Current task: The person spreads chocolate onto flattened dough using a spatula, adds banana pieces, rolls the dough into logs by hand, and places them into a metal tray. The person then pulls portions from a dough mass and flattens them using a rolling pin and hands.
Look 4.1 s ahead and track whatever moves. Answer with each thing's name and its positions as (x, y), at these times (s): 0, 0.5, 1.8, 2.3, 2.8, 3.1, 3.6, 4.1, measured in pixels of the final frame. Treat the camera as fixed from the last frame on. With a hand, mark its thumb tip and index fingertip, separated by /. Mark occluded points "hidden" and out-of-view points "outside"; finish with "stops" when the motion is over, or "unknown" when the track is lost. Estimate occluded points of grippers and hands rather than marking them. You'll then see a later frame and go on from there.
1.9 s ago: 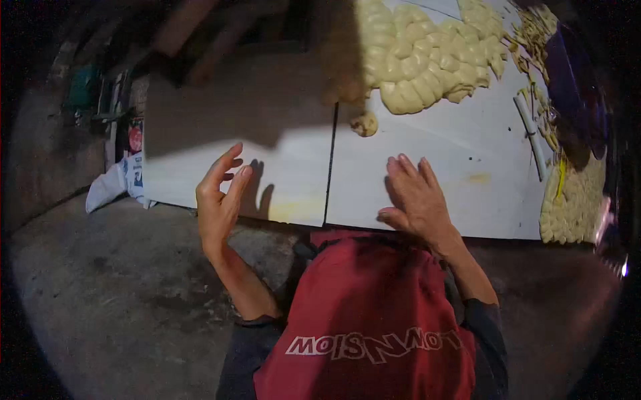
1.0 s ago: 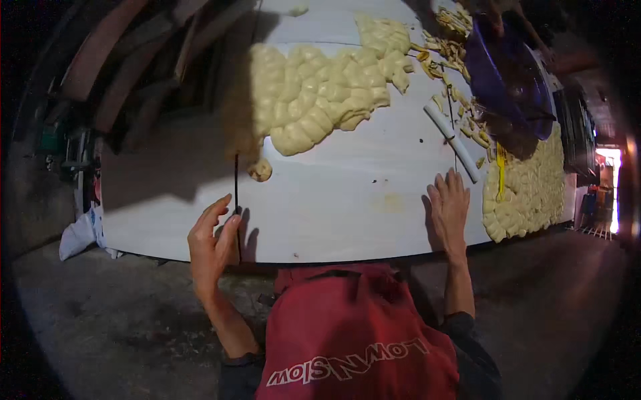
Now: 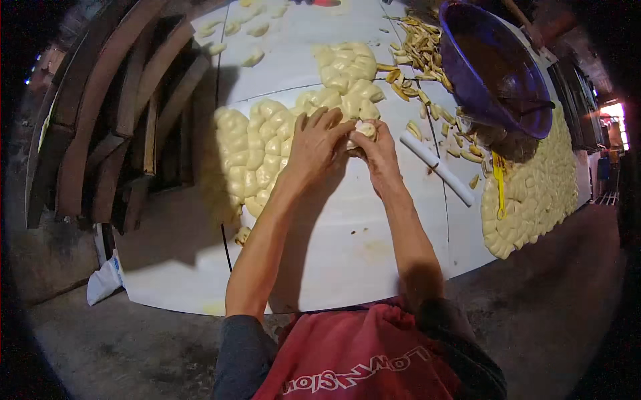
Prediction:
white rolling pin: (438, 168) (438, 168) (438, 168) (432, 164) (359, 243) (348, 234) (337, 212) (353, 249)
pale dough portion: (365, 130) (417, 208) (347, 240) stops
left hand: (344, 139)/(350, 122) (343, 133)/(351, 118) (352, 268)/(346, 240) (361, 282)/(349, 250) (346, 275)/(321, 254) (326, 231)/(304, 209) (323, 187)/(293, 152) (339, 249)/(317, 224)
right hand: (356, 130)/(362, 121) (421, 212)/(424, 197) (347, 278)/(349, 235) (427, 197)/(437, 175) (385, 242)/(379, 222) (362, 217)/(360, 188) (354, 224)/(347, 190) (369, 253)/(361, 228)

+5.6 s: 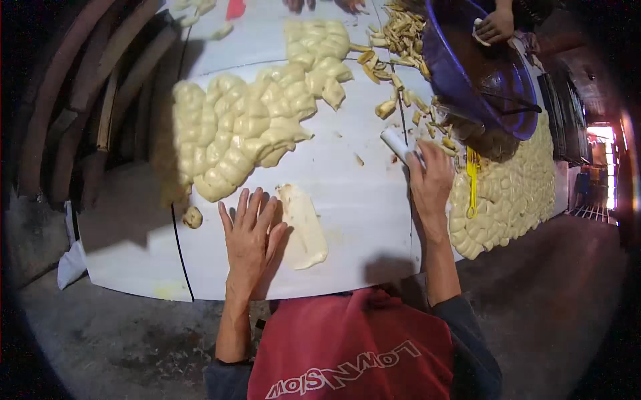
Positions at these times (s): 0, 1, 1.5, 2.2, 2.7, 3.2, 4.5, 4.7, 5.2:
white rolling pin: (411, 158) (412, 171) (412, 171) (412, 171) (374, 211) (357, 166) (375, 224) (379, 238) (366, 207)
pale dough portion: (333, 94) (380, 199) (362, 214) stops
left hand: (283, 222)/(273, 196) (324, 111)/(326, 88) (342, 233)/(346, 213) (369, 246)/(359, 209) (368, 245)/(345, 215) (330, 136)/(308, 109) (353, 222)/(341, 195) (364, 246)/(347, 220) (345, 199)/(322, 175)
right hand: (407, 153)/(417, 137) (383, 192)/(382, 176) (358, 207)/(367, 191) (375, 228)/(383, 191) (387, 217)/(381, 194) (354, 126)/(363, 91) (384, 224)/(381, 198) (386, 241)/(385, 218) (373, 183)/(373, 153)

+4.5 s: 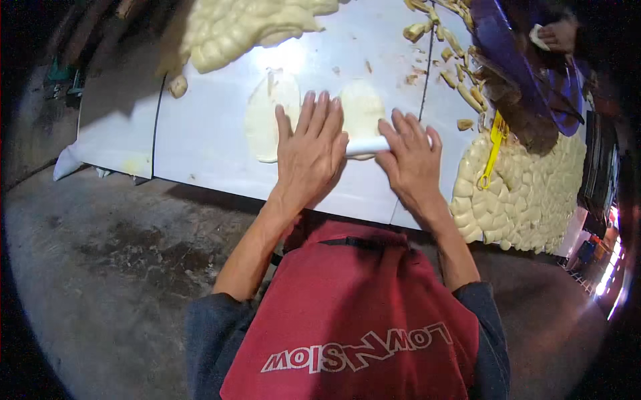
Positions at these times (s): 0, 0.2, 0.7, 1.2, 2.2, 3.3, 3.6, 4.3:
white rolling pin: (368, 145) (368, 163) (362, 121) (356, 66) (420, 70) stops
yellow spatula: (495, 146) (495, 146) (495, 146) (495, 146) (495, 146) (496, 141) (547, 145) (509, 68)
left hand: (342, 135)/(336, 99) (347, 167)/(337, 129) (339, 104)/(322, 73) (337, 16)/outside (357, 206)/(345, 152) (345, 193)/(343, 162) (341, 196)/(335, 166) (336, 199)/(334, 174)
right hand: (378, 152)/(383, 120) (376, 174)/(381, 144) (379, 102)/(387, 71) (369, 54)/(373, 25) (359, 193)/(365, 148) (492, 150)/(501, 147) (543, 156)/(541, 151) (510, 71)/(515, 83)

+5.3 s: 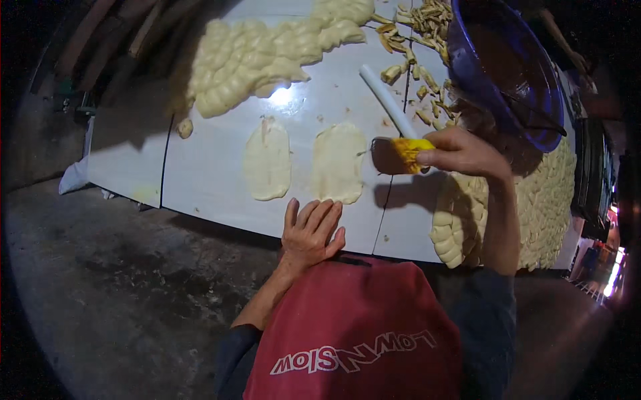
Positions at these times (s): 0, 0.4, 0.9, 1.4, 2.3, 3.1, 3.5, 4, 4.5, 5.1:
yellow spatula: (411, 152) (367, 158) (375, 166) (334, 164) (377, 108) (495, 93) (505, 95) (340, 139) (292, 154) (364, 182)
left hand: (339, 227)/(337, 204) (340, 229)/(339, 206) (341, 228)/(340, 207) (345, 227)/(343, 208) (294, 223)/(286, 201) (280, 223)/(274, 204) (282, 225)/(277, 205) (294, 220)/(290, 201) stops
right hand: (419, 156)/(425, 160) (371, 168)/(390, 165) (379, 173)/(399, 173) (340, 172)/(352, 159) (390, 116)/(386, 117) (497, 97)/(498, 102) (510, 99)/(506, 104) (357, 139)/(359, 131) (301, 158)/(310, 149) (379, 186)/(384, 176)

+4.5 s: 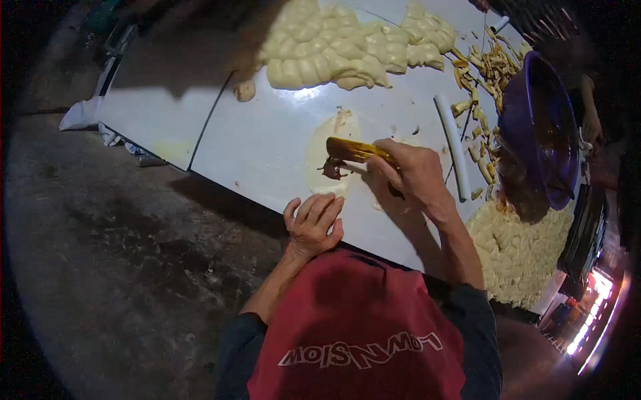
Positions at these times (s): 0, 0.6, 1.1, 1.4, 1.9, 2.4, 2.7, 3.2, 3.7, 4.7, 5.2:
yellow spatula: (363, 152) (415, 196) (505, 176) (542, 185) (519, 213) (501, 224) stops
pale dough portion: (391, 190) (391, 190) (391, 190) (391, 190) (391, 190) (391, 190) (391, 190) (391, 190) (391, 190) (391, 190) (401, 167)
banana piece: hidden hidden hidden hidden hidden (455, 78) (455, 78) (455, 78) (455, 78) (397, 193) hidden
left hand: (335, 218)/(339, 199) (334, 218)/(337, 200) (323, 213)/(327, 194) (324, 211)/(327, 193) (322, 213)/(325, 194) (321, 217)/(325, 198) (322, 220)/(325, 201) (323, 223)/(327, 204) (325, 222)/(331, 205) (366, 211)/(373, 202) (372, 179)/(375, 170)
right hand: (370, 159)/(379, 152) (427, 203)/(431, 194) (505, 189)/(502, 182) (543, 207)/(548, 197) (517, 223)/(514, 225) (486, 152)/(491, 148) (478, 120)/(481, 116) (459, 85)/(463, 84) (454, 82)/(457, 81) (402, 204)/(403, 195) (416, 192)/(415, 184)

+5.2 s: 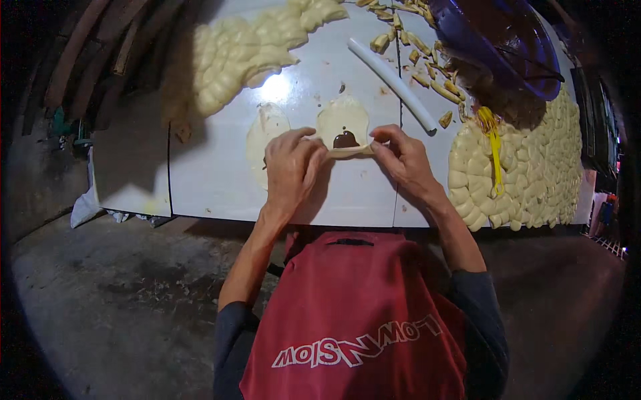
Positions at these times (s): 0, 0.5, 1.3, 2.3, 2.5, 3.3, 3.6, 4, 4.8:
pale dough portion: (345, 130) (343, 129) (341, 126) (344, 123) (347, 122) (342, 115) (343, 115) (341, 115) (341, 104)
left hand: (322, 154)/(321, 145) (334, 162)/(336, 144) (316, 141)/(315, 135) (333, 138)/(330, 129) (336, 143)/(338, 129) (328, 133)/(330, 117) (326, 133)/(329, 120) (324, 129)/(327, 117) (327, 115)/(330, 98)
right hand: (374, 147)/(371, 140) (361, 156)/(359, 140) (358, 144)/(359, 136) (365, 129)/(364, 117) (365, 142)/(363, 127) (357, 130)/(360, 120) (361, 125)/(361, 115) (360, 128)/(358, 114) (359, 114)/(355, 93)

